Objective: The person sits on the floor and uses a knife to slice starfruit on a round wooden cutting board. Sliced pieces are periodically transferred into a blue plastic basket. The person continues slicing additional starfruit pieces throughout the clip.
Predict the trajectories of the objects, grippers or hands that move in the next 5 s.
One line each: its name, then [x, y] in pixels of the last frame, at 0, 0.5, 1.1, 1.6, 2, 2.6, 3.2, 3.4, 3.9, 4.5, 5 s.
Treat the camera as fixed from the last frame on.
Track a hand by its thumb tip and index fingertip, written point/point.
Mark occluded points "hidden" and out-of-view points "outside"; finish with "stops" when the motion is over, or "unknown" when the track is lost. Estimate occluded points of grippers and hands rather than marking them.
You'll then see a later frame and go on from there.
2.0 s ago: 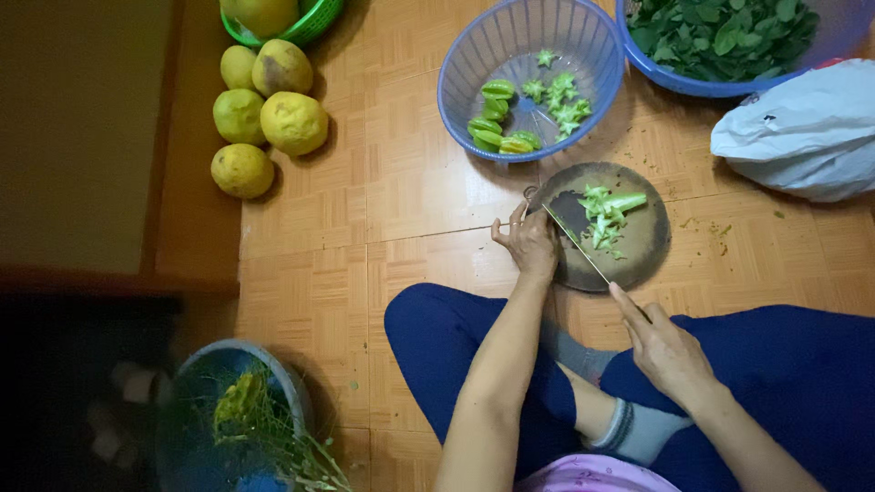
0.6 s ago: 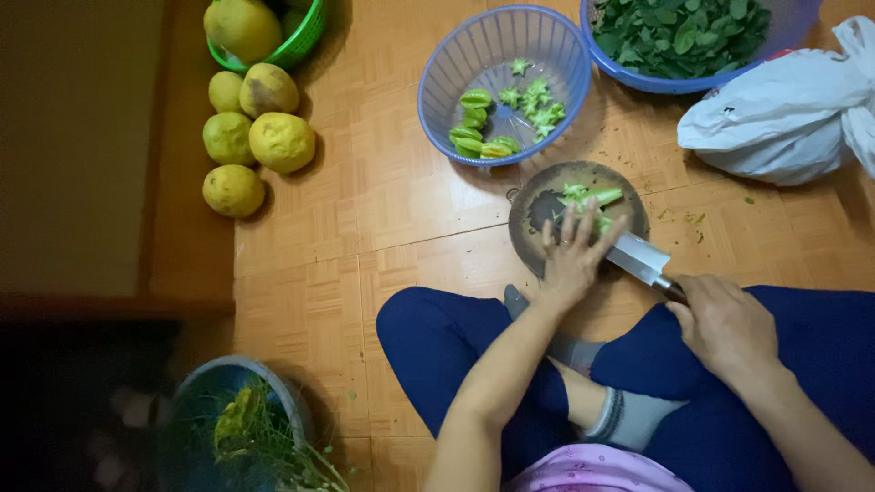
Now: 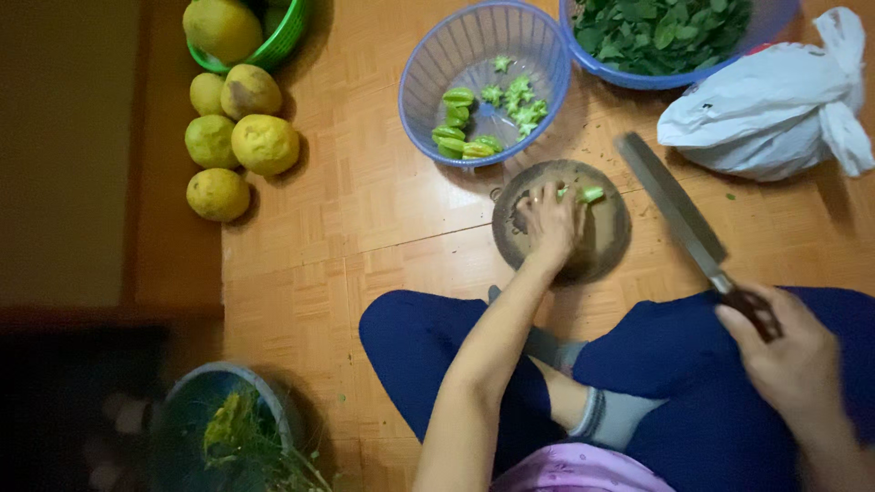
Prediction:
cleaver knife with wooden handle: [693, 236] [650, 236] [678, 229] [622, 236] [608, 295] [572, 270] [574, 254] [572, 202] [565, 151] [666, 192] [658, 222]
green starfruit: [588, 195] [551, 179] [604, 199] [614, 210] [614, 210] [614, 210] [614, 210] [614, 210] [614, 210] [614, 210] [606, 214]
pile of starfruit slices: [563, 202] [557, 227] [561, 226] [565, 226] [572, 229] [569, 215] [570, 200] [561, 141] [534, 134] [517, 142] [517, 142]
left hand: [583, 205]/[575, 189] [560, 180]/[550, 171] [589, 188]/[589, 173] [584, 238]/[561, 195] [578, 234]/[566, 197] [572, 212]/[563, 190] [573, 201]/[563, 179] [565, 142]/[552, 117] [537, 86]/[522, 65] [592, 189]/[612, 167] [599, 221]/[615, 212]
right hand: [724, 315]/[740, 289] [662, 290]/[663, 275] [662, 287]/[675, 269] [626, 296]/[637, 275] [602, 354]/[620, 325] [561, 300]/[582, 273] [567, 295]/[579, 264] [573, 253]/[583, 218] [568, 203]/[585, 163] [656, 260]/[674, 220] [643, 284]/[656, 254]

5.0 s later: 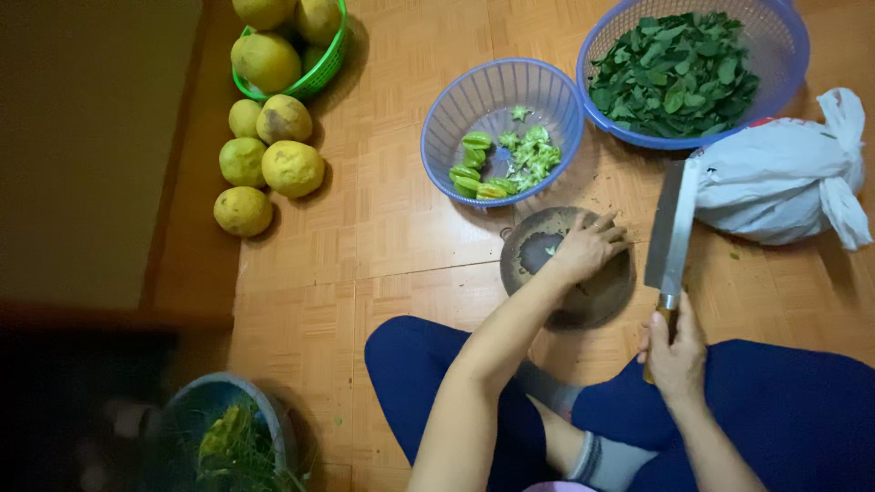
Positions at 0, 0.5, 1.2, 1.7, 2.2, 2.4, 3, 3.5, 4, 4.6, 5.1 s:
cleaver knife with wooden handle: [670, 254] [613, 276] [598, 291] [564, 305] [552, 277] [575, 277] [557, 280] [569, 304] [556, 278] [571, 303] [552, 273]
green starfruit: [617, 236] [549, 214] [529, 255] stops
left hand: [609, 252]/[626, 244] [550, 222]/[548, 205] [534, 258]/[532, 243] [522, 265]/[528, 252] stops
right hand: [653, 317]/[667, 287] [621, 327]/[635, 292] [613, 359]/[621, 316] [595, 378]/[581, 329] [581, 340]/[571, 298] [586, 341]/[588, 297] [593, 350]/[576, 302] [604, 380]/[591, 330] [589, 348]/[575, 303] [613, 385]/[593, 330] [587, 348]/[576, 302]

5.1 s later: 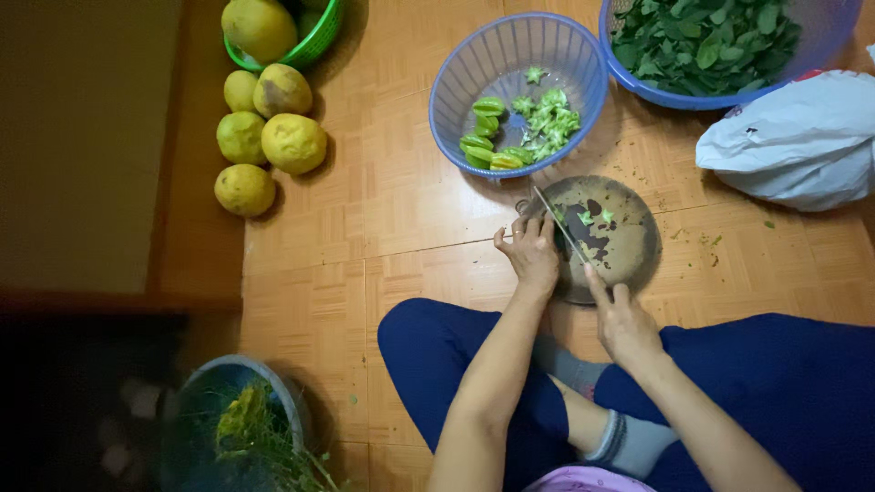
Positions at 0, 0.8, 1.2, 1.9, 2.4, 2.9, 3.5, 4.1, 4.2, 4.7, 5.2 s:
cleaver knife with wooden handle: [570, 241] [592, 272] [591, 274] [572, 241] [593, 267] [573, 239] [597, 265] [590, 234] [607, 243] [642, 238] [707, 277]
pile of starfruit slices: [595, 217] [595, 217] [595, 217] [595, 217] [595, 217] [595, 217] [595, 217] [595, 217] [595, 217] [612, 207] [604, 210]
left hand: [544, 235]/[549, 216] [548, 231]/[550, 216] [546, 231]/[550, 215] [547, 234]/[552, 218] [549, 229]/[552, 213] [547, 233]/[552, 218] [550, 225]/[553, 218] [548, 228]/[553, 214] [550, 228]/[554, 215] [602, 244]/[629, 218] [584, 233]/[609, 195]
right hand: [605, 314]/[595, 268] [629, 353]/[610, 297] [623, 352]/[611, 301] [609, 316]/[591, 269] [630, 342]/[616, 292] [608, 315]/[590, 265] [638, 338]/[618, 290] [610, 296]/[609, 253] [621, 293]/[632, 250] [678, 300]/[681, 266] [747, 358]/[762, 315]

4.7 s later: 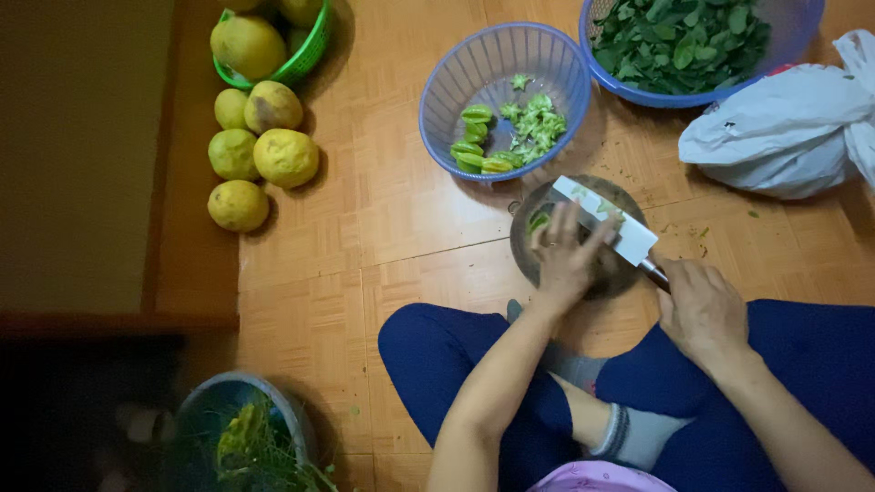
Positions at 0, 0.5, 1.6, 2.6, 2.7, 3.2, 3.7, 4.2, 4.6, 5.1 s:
cleaver knife with wooden handle: [622, 235] [686, 270] [570, 256] [582, 262] [577, 257] [572, 239] [580, 258] [566, 243] [588, 253] [572, 244]
left hand: [586, 243]/[609, 216] [568, 234]/[589, 196] [532, 234]/[537, 223] [535, 230]/[538, 223] [536, 233]/[539, 225] [534, 228]/[537, 215] [538, 230]/[541, 218] [537, 230]/[537, 219] [539, 229]/[543, 211] [537, 231]/[543, 218]
right hand: [661, 294]/[661, 261] [729, 347]/[741, 304] [609, 319]/[591, 276] [629, 331]/[607, 284] [621, 321]/[599, 278] [608, 307]/[598, 270] [623, 322]/[603, 278] [609, 307]/[595, 276] [625, 320]/[614, 279] [611, 309]/[592, 267]

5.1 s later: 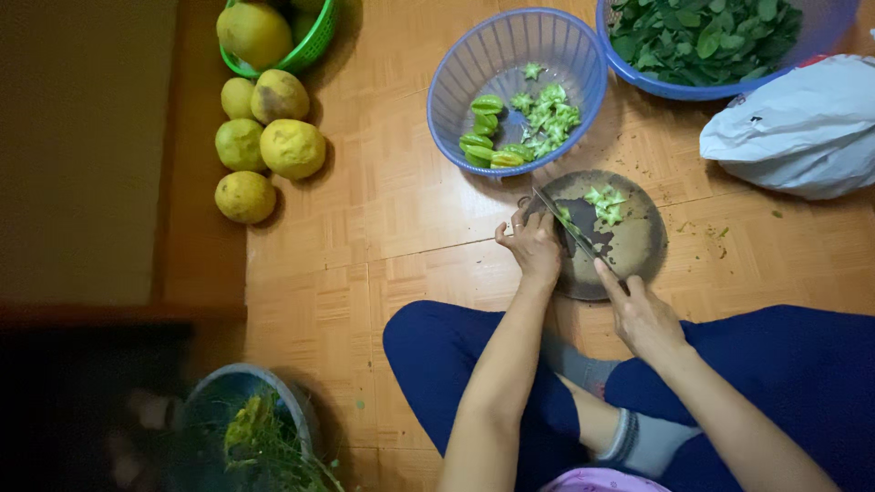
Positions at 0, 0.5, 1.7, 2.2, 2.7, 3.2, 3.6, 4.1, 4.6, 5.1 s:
cleaver knife with wooden handle: [580, 239] [593, 247] [597, 258] [583, 236] [593, 257] [579, 234] [593, 257] [583, 243] [593, 261] [590, 235]
right hand: [618, 306]/[600, 263] [626, 314]/[617, 270] [641, 324]/[621, 279] [614, 301]/[605, 262] [636, 327]/[619, 281] [611, 302]/[601, 258] [629, 324]/[616, 280] [616, 308]/[601, 266] [637, 333]/[618, 286] [616, 297]/[612, 258]

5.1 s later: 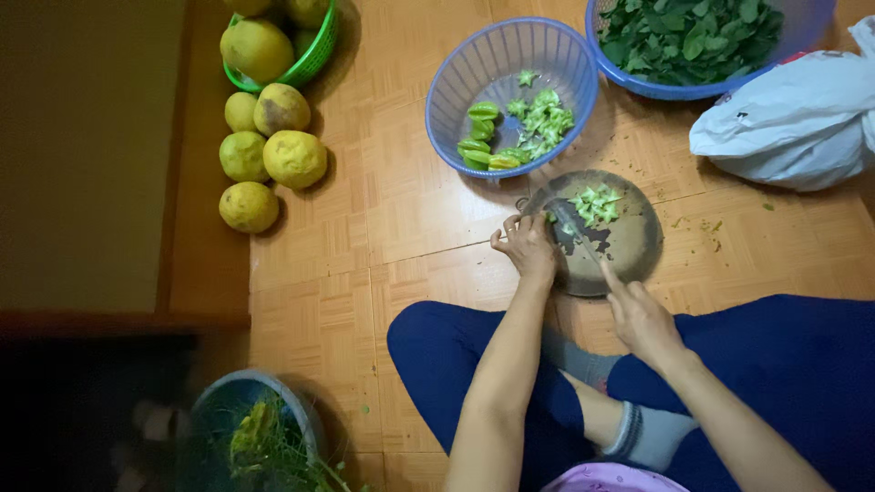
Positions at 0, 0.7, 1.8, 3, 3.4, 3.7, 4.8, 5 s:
cleaver knife with wooden handle: [581, 239] [617, 252] [583, 246] [589, 260] [582, 258] [590, 245] [597, 249] [599, 253]
left hand: [540, 226]/[545, 216] [566, 229]/[559, 204] [542, 232]/[544, 223] [543, 232]/[547, 220] [543, 236]/[547, 231] [545, 229]/[547, 220] stops
right hand: [609, 300]/[604, 261] [647, 316]/[646, 268] [608, 304]/[601, 264] [626, 325]/[615, 284] [631, 325]/[604, 280] [617, 307]/[610, 266] [623, 304]/[618, 264] [632, 319]/[623, 276]

